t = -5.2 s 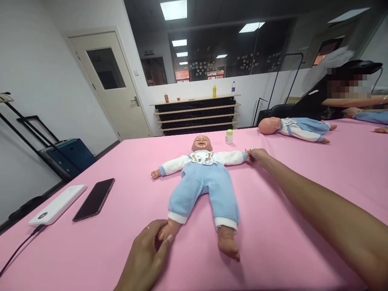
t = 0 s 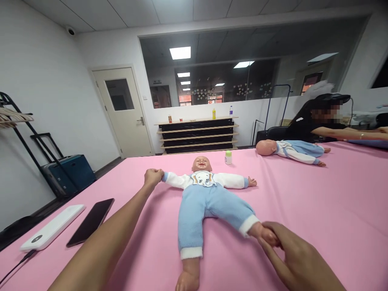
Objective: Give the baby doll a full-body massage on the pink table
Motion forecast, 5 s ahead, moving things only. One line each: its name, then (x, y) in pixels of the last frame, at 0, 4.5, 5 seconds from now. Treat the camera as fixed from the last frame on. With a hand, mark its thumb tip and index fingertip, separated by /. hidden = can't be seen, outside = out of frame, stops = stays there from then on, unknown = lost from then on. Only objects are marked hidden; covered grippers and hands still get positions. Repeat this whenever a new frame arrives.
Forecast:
right hand: (261, 239)/(261, 235) (247, 203)/(243, 194) (222, 199)/(218, 198)

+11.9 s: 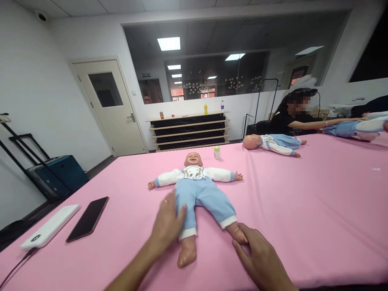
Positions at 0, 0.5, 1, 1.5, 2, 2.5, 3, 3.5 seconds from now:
baby doll in blue and white elephant outfit: (194, 187) (194, 192) (189, 191) (189, 187) (191, 174) (195, 186) stops
left hand: (181, 205)/(175, 188) (195, 252)/(183, 223) (185, 257)/(193, 237) (186, 246)/(193, 232) (186, 180)/(189, 174) (185, 155)/(184, 153) (186, 159)/(185, 157) (186, 159)/(185, 157)
right hand: (239, 240)/(236, 227) (235, 261)/(223, 240) (233, 265)/(221, 241) (219, 261)/(220, 263) (214, 174)/(211, 170) (201, 153)/(203, 153) (194, 157)/(197, 154) (194, 157)/(197, 154)

